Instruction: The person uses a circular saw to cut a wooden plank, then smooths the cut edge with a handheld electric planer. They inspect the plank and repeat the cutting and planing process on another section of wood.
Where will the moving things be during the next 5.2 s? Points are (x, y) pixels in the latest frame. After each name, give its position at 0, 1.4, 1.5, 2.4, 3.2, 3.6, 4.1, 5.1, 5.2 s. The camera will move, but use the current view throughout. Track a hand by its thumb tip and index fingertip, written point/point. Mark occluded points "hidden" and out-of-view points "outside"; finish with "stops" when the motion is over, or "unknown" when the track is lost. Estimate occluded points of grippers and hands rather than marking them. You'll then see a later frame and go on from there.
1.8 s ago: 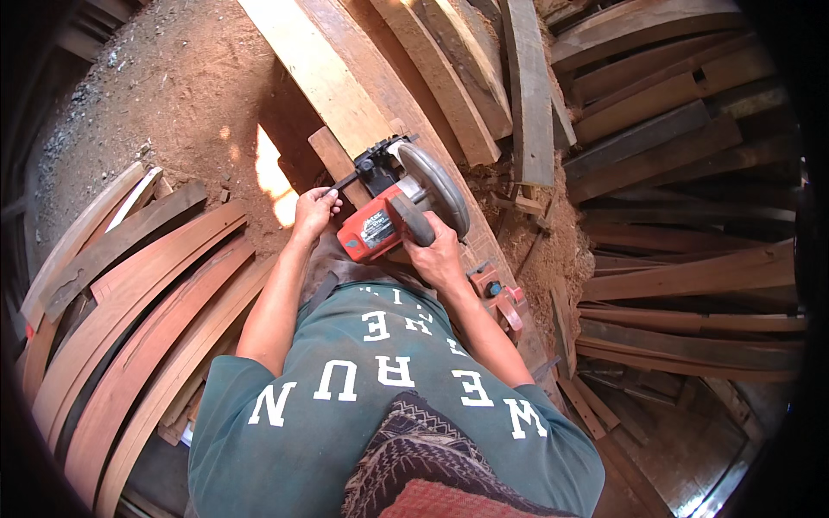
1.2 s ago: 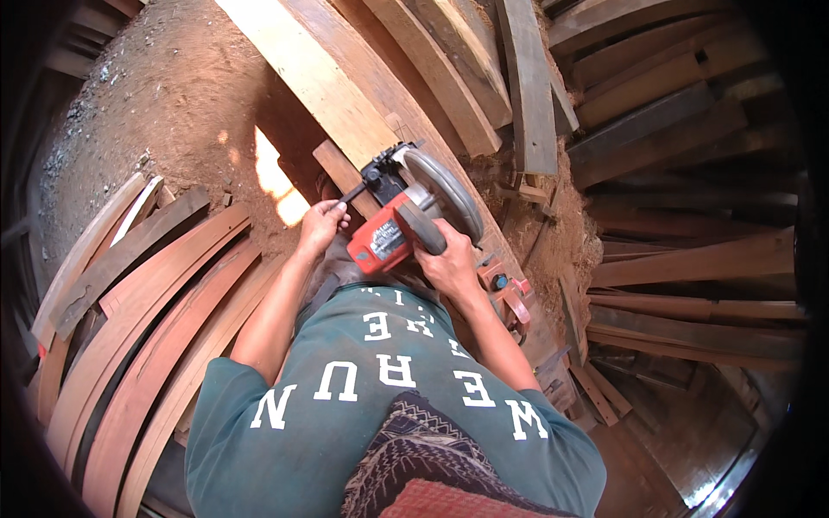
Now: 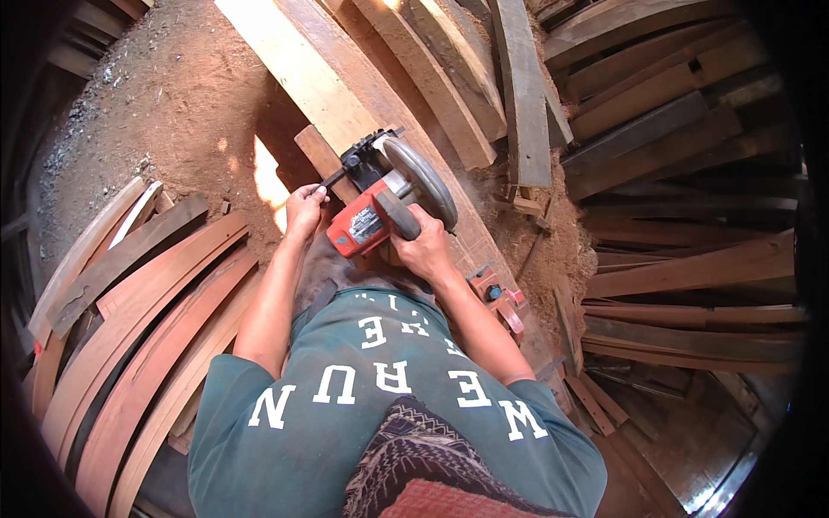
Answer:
red circular saw: (385, 201) (380, 191) (378, 190) (363, 165) (354, 145) (344, 137) (327, 116) (303, 88) (301, 87)
left hand: (323, 186)/(324, 185) (323, 180)/(325, 181) (323, 178)/(324, 179) (305, 157)/(305, 168) (289, 143)/(291, 156) (278, 133)/(281, 143) (265, 116)/(267, 125) (250, 95)/(253, 104) (250, 95)/(253, 105)
right hand: (394, 229)/(396, 213) (392, 221)/(396, 209) (390, 216)/(395, 204) (373, 192)/(374, 175) (361, 171)/(365, 156) (352, 165)/(355, 145) (326, 138)/(333, 120) (294, 96)/(301, 84) (294, 96)/(300, 83)

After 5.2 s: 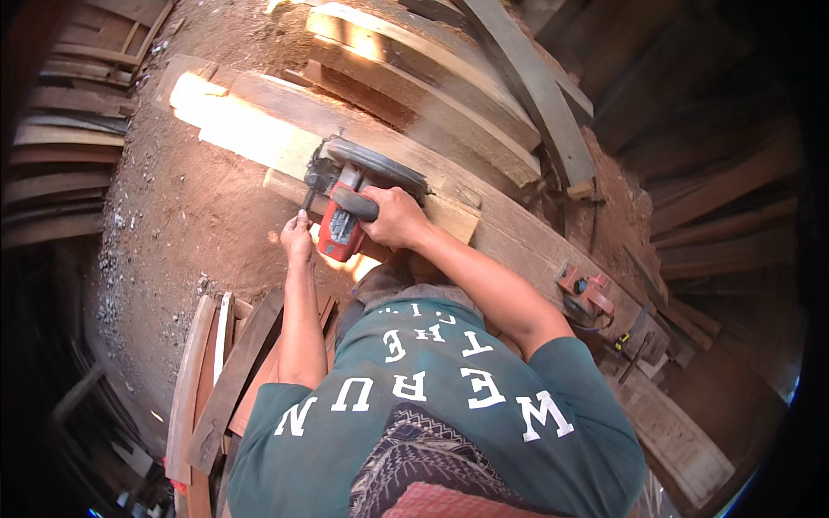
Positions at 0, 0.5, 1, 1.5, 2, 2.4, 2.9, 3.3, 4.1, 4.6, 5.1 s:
red circular saw: (352, 192) (331, 186) (320, 178) (305, 171) (287, 162) (271, 161) (245, 150) (236, 147) (229, 142) (222, 138) (199, 130)
left hand: (302, 210)/(308, 215) (288, 202)/(294, 207) (272, 197)/(279, 201) (261, 190)/(267, 194) (248, 187)/(252, 189) (233, 183)/(239, 188) (216, 174)/(222, 179) (209, 170)/(213, 174) (198, 163)/(205, 163) (191, 158)/(199, 157) (174, 151)/(184, 148)
right hand: (363, 221)/(360, 203) (336, 208)/(333, 195) (319, 198)/(317, 184) (300, 191)/(297, 175) (277, 181)/(275, 166) (260, 176)/(259, 161) (228, 164)/(228, 147) (218, 158)/(217, 141) (213, 155)/(223, 150) (206, 152)/(216, 139) (177, 141)/(182, 126)

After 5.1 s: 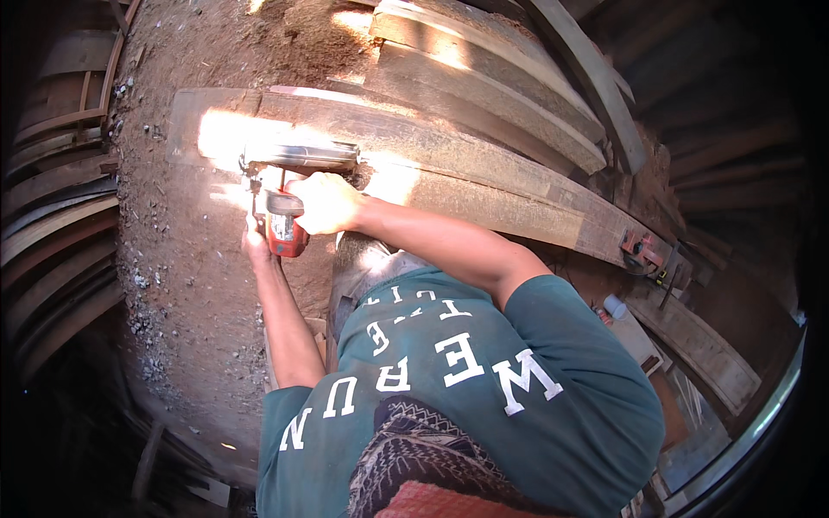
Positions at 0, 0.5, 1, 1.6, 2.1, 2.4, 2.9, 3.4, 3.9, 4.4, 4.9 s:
red circular saw: (288, 185) (287, 226) (318, 284) (240, 214) (273, 203) (279, 204) (283, 216) stops
long pale wooden plank: (408, 185) (408, 185) (408, 185) (408, 185) (408, 185) (408, 185) (408, 185) (408, 185) (408, 185) (434, 190) (446, 196)
thin wooden offcut strip: hidden (418, 151) (418, 151) (418, 151) (418, 151) (418, 151) (418, 151) (401, 138) (487, 44) (466, 4) (466, 4)
left hand: (248, 213)/(259, 205) (268, 267)/(274, 248) (343, 297)/(348, 293) (358, 307)/(349, 309) (361, 311)/(350, 315) (364, 308)/(353, 313) (366, 293)/(353, 297) (361, 274)/(352, 272) (363, 235)/(352, 232) (278, 170)/(265, 170) (281, 145)/(269, 159)
right hand: (302, 220)/(292, 197) (327, 296)/(315, 281) (330, 311)/(314, 302) (251, 233)/(239, 228) (302, 218)/(297, 214) (313, 221)/(310, 217) (316, 269)/(305, 267) (464, 167)/(468, 149) (529, 58)/(527, 47) (570, 181)/(583, 173) (561, 218)/(556, 227)

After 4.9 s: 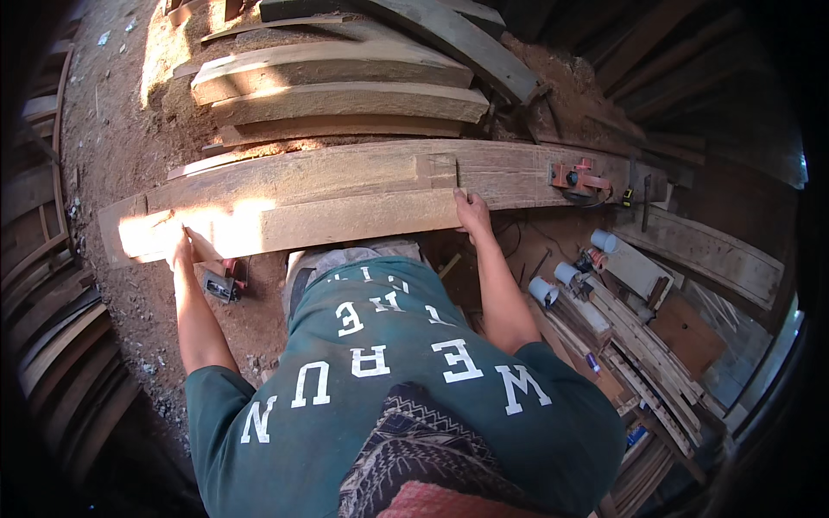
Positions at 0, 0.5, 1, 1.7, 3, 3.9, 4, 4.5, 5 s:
long pale wooden plank: (324, 215) (333, 174) (348, 202) (325, 197) (309, 260) (342, 190) (342, 190) (325, 200) (325, 200)
electric planer with blue knob: (579, 180) (579, 180) (579, 180) (579, 180) (585, 182) (589, 202) (587, 206) (505, 205) (426, 208)
left hand: (181, 228)/(181, 241) (178, 203)/(181, 211) (195, 235)/(193, 235) (337, 308)/(330, 307) (487, 340)/(408, 329) (467, 186)/(419, 205) (462, 187)/(418, 205) (478, 203)/(457, 195) (399, 205)/(372, 196)
right hand: (453, 187)/(456, 198) (474, 126)/(480, 135) (492, 175)/(490, 173) (476, 201)/(468, 177) (580, 166)/(583, 140) (599, 196)/(589, 181) (594, 197)/(583, 181) (515, 200)/(509, 192) (442, 204)/(435, 193)

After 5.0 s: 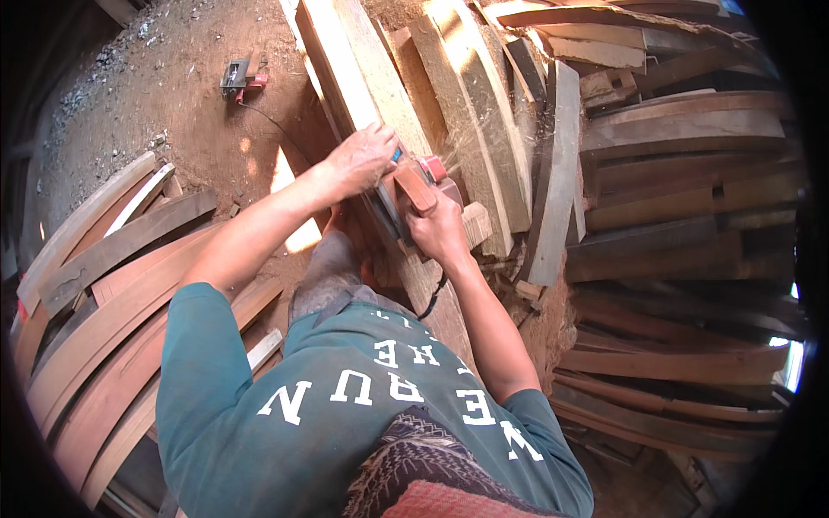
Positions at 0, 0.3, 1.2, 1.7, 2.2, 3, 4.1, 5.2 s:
long pale wooden plank: (356, 104) (356, 104) (356, 104) (356, 104) (356, 104) (356, 104) (356, 104) (371, 127)
electric planer with blue knob: (408, 185) (359, 76) outside (310, 3) (376, 153) (338, 62) (316, 10) (491, 304)
left hand: (391, 168)/(392, 138) (328, 81)/(323, 59) (270, 209)/(268, 205) (285, 213)/(282, 207) (311, 252)/(306, 245) (280, 213)/(276, 210) (299, 228)/(297, 224) (424, 266)/(374, 209)
right hand: (411, 209)/(417, 200) (364, 95)/(371, 92) outside outside/(317, 1) (395, 189)/(391, 176) (362, 99)/(365, 92) outside (490, 320)/(495, 305)

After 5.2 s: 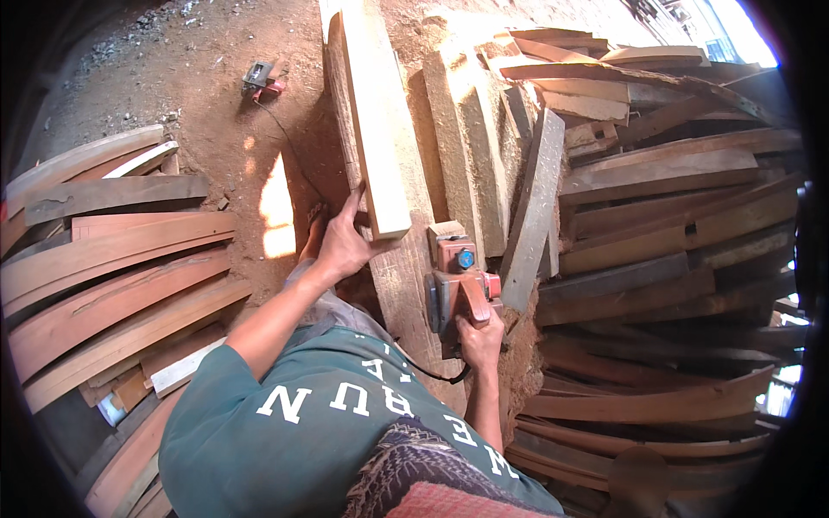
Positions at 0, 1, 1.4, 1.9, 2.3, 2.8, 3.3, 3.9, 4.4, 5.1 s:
long pale wooden plank: (370, 117) (296, 51) (295, 69) (360, 141) (361, 105) stops
electric planer with blue knob: (462, 285) (443, 274) (451, 275) (430, 248) (403, 214) (365, 66) outside (383, 172) (375, 122) outside
left hand: (398, 242)/(360, 178) (315, 78)/(307, 68) (331, 136)/(313, 115) (372, 240)/(363, 202) (387, 200)/(393, 171) (341, 62)/(350, 39) (260, 179)/(259, 171) (317, 237)/(320, 221) (369, 258)/(387, 247) (343, 198)/(380, 184)
right hand: (459, 315)/(466, 300) (440, 304)/(446, 287) (446, 300)/(454, 283) (427, 277)/(435, 262) (401, 245)/(404, 235) (369, 76)/(371, 74) outside (394, 199)/(391, 185) (383, 145)/(385, 138) outside

